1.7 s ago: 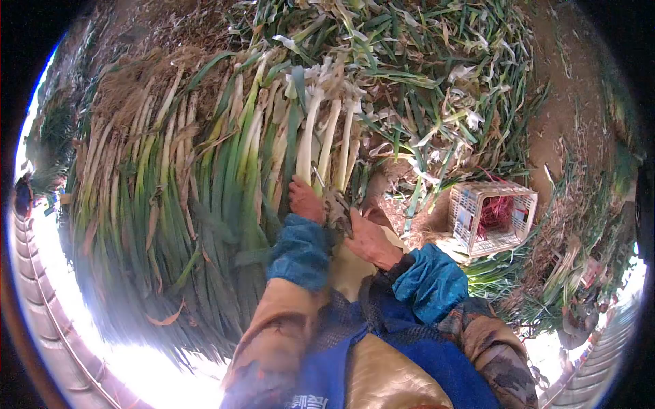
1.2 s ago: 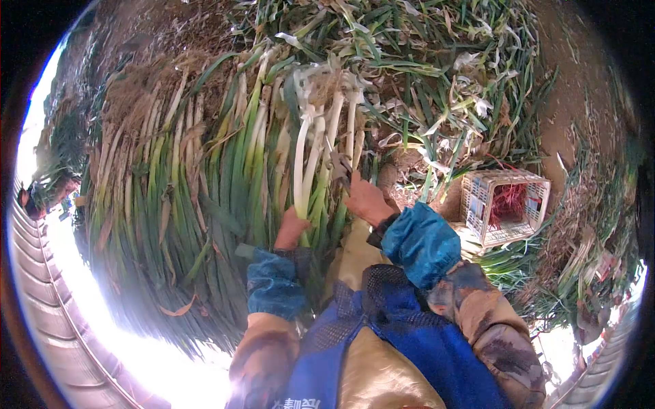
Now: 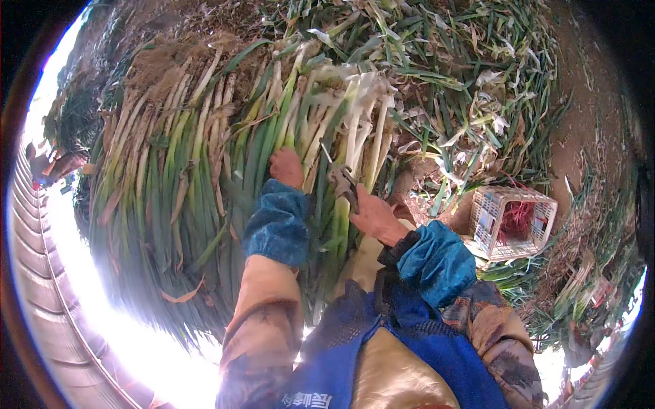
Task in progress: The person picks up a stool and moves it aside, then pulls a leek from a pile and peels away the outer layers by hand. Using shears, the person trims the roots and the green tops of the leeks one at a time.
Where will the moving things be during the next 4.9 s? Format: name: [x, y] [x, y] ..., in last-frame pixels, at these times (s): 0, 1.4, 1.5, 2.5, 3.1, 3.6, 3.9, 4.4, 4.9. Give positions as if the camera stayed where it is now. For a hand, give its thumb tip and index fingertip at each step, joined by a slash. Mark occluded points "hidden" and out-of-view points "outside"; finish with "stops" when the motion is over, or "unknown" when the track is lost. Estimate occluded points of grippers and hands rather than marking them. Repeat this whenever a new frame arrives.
metal shears-like trimming tool: [342, 182] [354, 197] [353, 198] [322, 204] [326, 207] [333, 198] [331, 184] [334, 188] [355, 163]
leek with white stalk: [305, 182] [305, 182] [305, 185] [298, 234] [301, 233] [316, 232] [314, 223] [312, 230] [334, 196]
left hand: [289, 158]/[285, 155] [282, 109]/[277, 100] [309, 157]/[300, 153] [309, 234]/[301, 224] [313, 233]/[302, 226] [323, 234]/[314, 228] [320, 228]/[312, 221] [316, 235]/[319, 231] [335, 214]/[329, 205]
right hand: [355, 213]/[362, 195] [366, 231]/[373, 207] [367, 234]/[373, 207] [339, 232]/[344, 213] [344, 235]/[348, 215] [351, 225]/[356, 204] [351, 211]/[354, 192] [355, 217]/[358, 193] [369, 197]/[374, 175]

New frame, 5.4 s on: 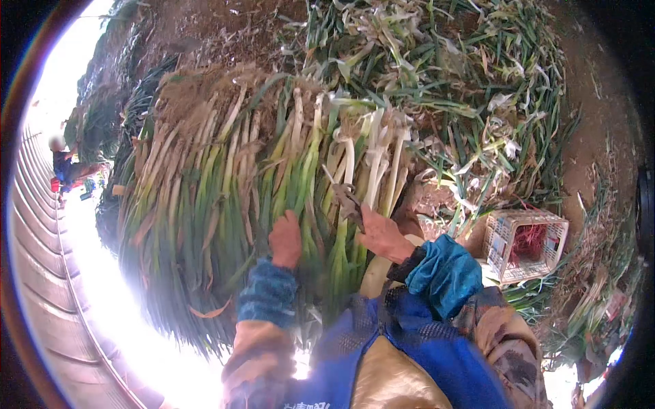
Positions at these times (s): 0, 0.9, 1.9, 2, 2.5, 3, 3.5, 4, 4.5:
metal shears-like trimming tool: [347, 202] [357, 241] [341, 214] [336, 198] [354, 219] [358, 189] [358, 206] [366, 200] [346, 215]
leek with white stalk: [307, 172] [312, 235] [323, 227] [323, 224] [338, 221] [347, 218] [357, 225] [349, 230] [349, 230]
left hand: [290, 224]/[287, 218] [316, 303]/[306, 288] [330, 229]/[322, 226] [331, 231]/[323, 227] [342, 224]/[335, 221] [350, 230]/[340, 224] [353, 236]/[352, 234] [291, 185]/[287, 182] [299, 194]/[283, 186]
right hand: [361, 232]/[365, 210] [373, 268]/[373, 243] [355, 241]/[359, 220] [351, 225]/[355, 207] [367, 249]/[372, 228] [365, 213]/[370, 195] [369, 241]/[373, 214] [374, 229]/[382, 211] [359, 249]/[364, 221]

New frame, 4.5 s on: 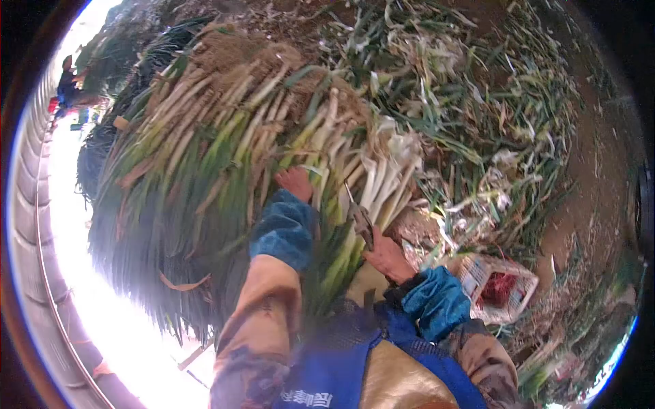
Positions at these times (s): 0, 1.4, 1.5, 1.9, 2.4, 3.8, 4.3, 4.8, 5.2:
metal shears-like trimming tool: [360, 219] [353, 218] [350, 231] [345, 233] [352, 203] [368, 232] [369, 211] [329, 215] [333, 259]
leek with thick white stalk: [315, 151] [325, 178] [324, 184] [319, 195] [319, 211] [341, 220] [348, 220] stops
leek with thick white stalk: hidden [302, 155] [302, 155] [302, 155] [302, 155] [302, 155] [304, 144] [304, 177] [308, 216]
left hand: [312, 186]/[297, 174] [323, 192]/[310, 178] [325, 197]/[310, 182] [319, 210]/[310, 201] [320, 232]/[309, 224] [335, 236]/[331, 225] [299, 187]/[296, 181] [289, 239]/[288, 233] [304, 278]/[300, 265]
right hand: [365, 254]/[375, 229] [358, 251]/[367, 229] [357, 265]/[366, 240] [355, 264]/[363, 243] [358, 234]/[367, 216] [372, 266]/[383, 240] [374, 237]/[382, 218] [338, 249]/[345, 223] [351, 290]/[353, 261]

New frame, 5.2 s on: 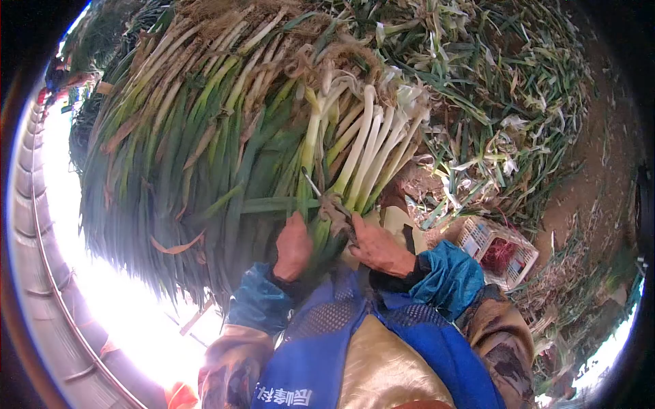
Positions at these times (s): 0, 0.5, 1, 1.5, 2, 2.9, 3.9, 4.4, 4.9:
metal shears-like trimming tool: [335, 213] [345, 178] [340, 156] [338, 163] [338, 185] [376, 161] [345, 192] [341, 194] [348, 189]
leek with thick white stalk: [307, 164] [312, 158] [310, 151] [313, 198] [307, 197] [326, 202] [333, 178] stops
loose green leek leaf: hidden hidden hidden hidden hidden hidden [296, 138] [394, 33] [384, 85]
left hand: [302, 233]/[299, 219] [324, 202]/[308, 201] [307, 175]/[299, 164] [313, 226]/[317, 217] [310, 224]/[310, 218] [324, 221]/[318, 214] [304, 144]/[302, 148] [356, 56]/[365, 43] [298, 171]/[295, 166]
right hand: [354, 248]/[356, 215] [357, 211]/[364, 190] [350, 187]/[357, 170] [353, 195]/[358, 176] [349, 214]/[358, 194] [378, 195]/[387, 174] [356, 230]/[364, 201] stops

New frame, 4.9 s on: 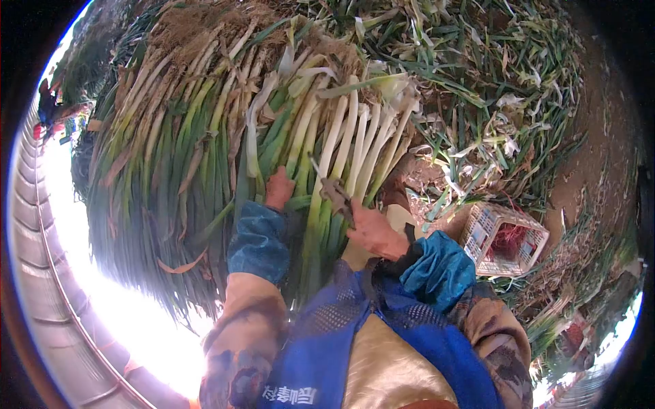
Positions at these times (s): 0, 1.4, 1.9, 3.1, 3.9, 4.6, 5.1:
metal shears-like trimming tool: [336, 195] [342, 212] [337, 173] [349, 192] [327, 201] [344, 158] [343, 154]
leek with white stalk: [293, 158] [303, 208] [300, 207] [321, 203] [317, 194] stops
leek with white stalk: [305, 164] [305, 164] [305, 164] [305, 164] [306, 165] [309, 208] [309, 212]
left hand: [288, 181]/[285, 176] [304, 232]/[306, 226] [301, 232]/[309, 222] [320, 242]/[313, 230] [306, 181]/[297, 172] [310, 225]/[300, 214] [311, 236]/[305, 224]
right hand: [350, 233]/[353, 203] [358, 240]/[363, 222] [352, 202]/[357, 180] [364, 217]/[367, 196] [343, 234]/[349, 211] [351, 192]/[362, 171] [354, 186]/[363, 162]

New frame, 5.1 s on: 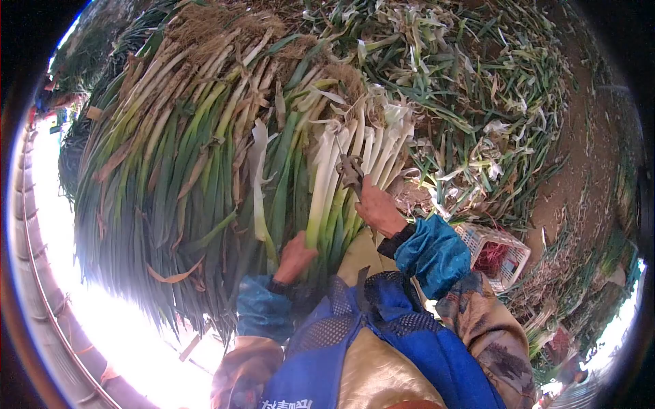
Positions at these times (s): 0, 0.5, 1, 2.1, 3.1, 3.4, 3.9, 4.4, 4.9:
metal shears-like trimming tool: [350, 173] [357, 194] [340, 191] [342, 203] [335, 202] [339, 198] [334, 215] [333, 197] [322, 200]
leek with white stalk: [313, 227] [315, 230] [314, 206] [314, 206] [314, 206] [314, 206] hidden hidden hidden
leek with white stalk: hidden hidden [301, 176] [309, 182] [301, 212] [303, 219] [318, 226] [315, 195] [315, 195]
left hand: [315, 250]/[307, 239] [317, 264]/[313, 250] [290, 169]/[284, 157] [304, 194]/[298, 176] [307, 228]/[306, 221] [310, 228]/[310, 223] [324, 239]/[315, 232] [229, 157]/[221, 147] [218, 212]/[203, 200]
right hand: [360, 203]/[369, 181] [368, 229]/[377, 200] [352, 225]/[359, 202] [354, 232]/[360, 216] [348, 232]/[356, 214] [352, 227]/[358, 209] [351, 240]/[354, 216] [343, 232]/[352, 201] [337, 232]/[342, 208]

